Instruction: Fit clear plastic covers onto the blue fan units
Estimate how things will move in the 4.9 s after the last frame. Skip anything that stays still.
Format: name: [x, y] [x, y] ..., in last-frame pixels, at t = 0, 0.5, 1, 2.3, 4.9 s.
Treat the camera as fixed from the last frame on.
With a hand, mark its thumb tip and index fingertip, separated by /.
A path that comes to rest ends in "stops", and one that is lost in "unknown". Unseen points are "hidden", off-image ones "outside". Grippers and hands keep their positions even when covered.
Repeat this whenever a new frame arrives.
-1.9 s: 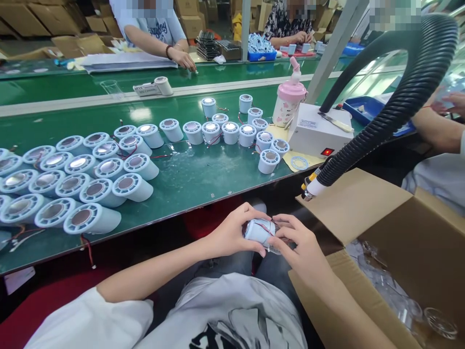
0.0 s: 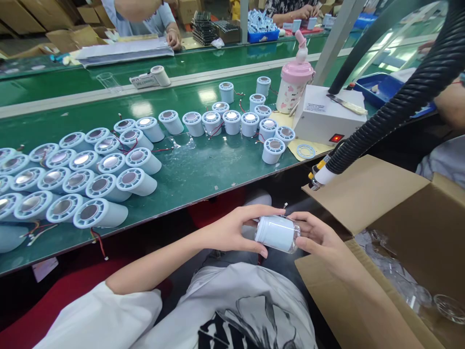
light blue fan unit: [275, 233] [290, 209] [297, 197] [288, 235] hidden
clear plastic cover: [288, 237] [300, 219] [306, 204] [304, 240] hidden
left hand: [270, 260]/[286, 214] [287, 225]/[293, 186] [298, 207]/[303, 181] [279, 261]/[302, 220] [196, 128]/[189, 121]
right hand: [291, 238]/[286, 221] [309, 213]/[299, 208] [315, 197]/[301, 195] [311, 217]/[293, 238] unknown

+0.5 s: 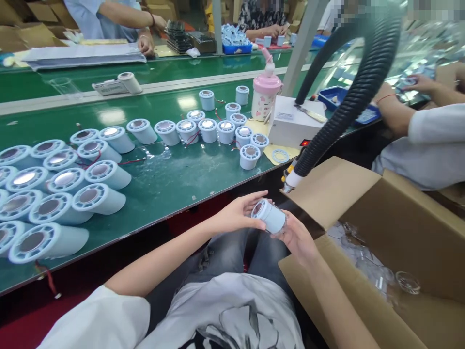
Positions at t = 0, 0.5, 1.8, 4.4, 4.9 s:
light blue fan unit: [268, 215] [275, 202] [266, 242] hidden hidden
clear plastic cover: [278, 224] [284, 209] [280, 246] hidden hidden
light blue fan unit: [167, 132] [167, 132] [167, 132] [160, 138] [140, 161]
left hand: [265, 232]/[270, 192] [275, 212]/[279, 187] [258, 270]/[276, 226] [171, 139]/[164, 133] [135, 137]/[160, 157]
right hand: [286, 218]/[277, 213] [291, 201]/[279, 200] [285, 222]/[272, 244] unknown

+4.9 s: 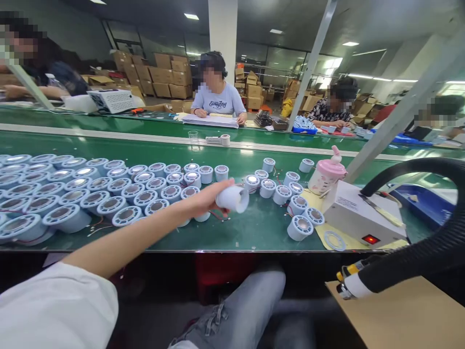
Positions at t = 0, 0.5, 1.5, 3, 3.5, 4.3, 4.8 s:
light blue fan unit: [232, 199] [274, 304] [299, 316] [303, 333] [310, 323] [333, 307] [318, 342]
clear plastic cover: hidden outside [314, 330] outside [326, 341] [342, 322] outside
left hand: [236, 182]/[239, 197] [287, 280]/[288, 302] outside/[312, 303] outside/[321, 310] outside/[322, 290] [323, 331]/[340, 292] outside/[334, 321]

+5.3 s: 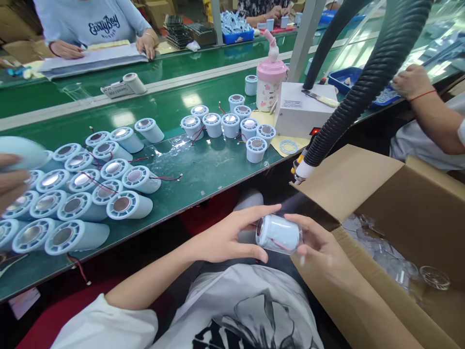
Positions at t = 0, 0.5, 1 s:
left hand: [272, 261]/[282, 209] [274, 250]/[282, 213] [281, 242]/[283, 222]
right hand: [295, 249]/[285, 219] [301, 244]/[287, 217] [289, 251]/[281, 230]

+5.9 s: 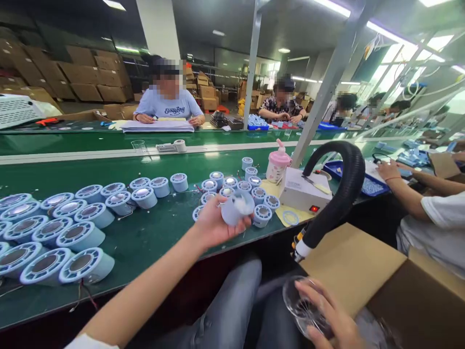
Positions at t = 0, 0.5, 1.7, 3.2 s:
light blue fan unit: [237, 207] [267, 299] [284, 318] [286, 329]
clear plastic cover: [305, 305] [292, 309] [298, 325] [302, 335]
left hand: [230, 194]/[249, 203] [280, 315]/[281, 294] outside/[294, 291] outside/[299, 308]
right hand: [302, 322]/[292, 287] [287, 322]/[285, 324] [300, 348]/[296, 307] [299, 299]/outside

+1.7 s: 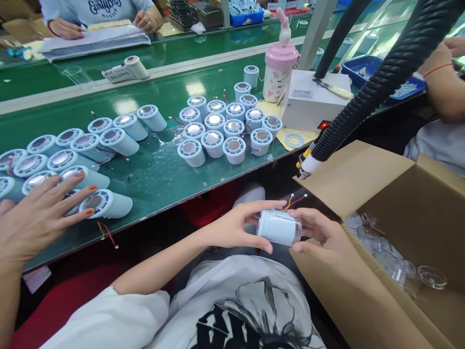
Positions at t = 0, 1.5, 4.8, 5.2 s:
light blue fan unit: hidden hidden [247, 204] [262, 217]
clear plastic cover: hidden hidden [357, 223] [286, 212]
left hand: [275, 256]/[287, 205] [272, 260]/[292, 218] [250, 181]/[255, 199] [275, 210]/[276, 212]
right hand: [291, 244]/[289, 217] [291, 211]/[284, 251] [352, 217]/[332, 202] [279, 222]/[278, 222]

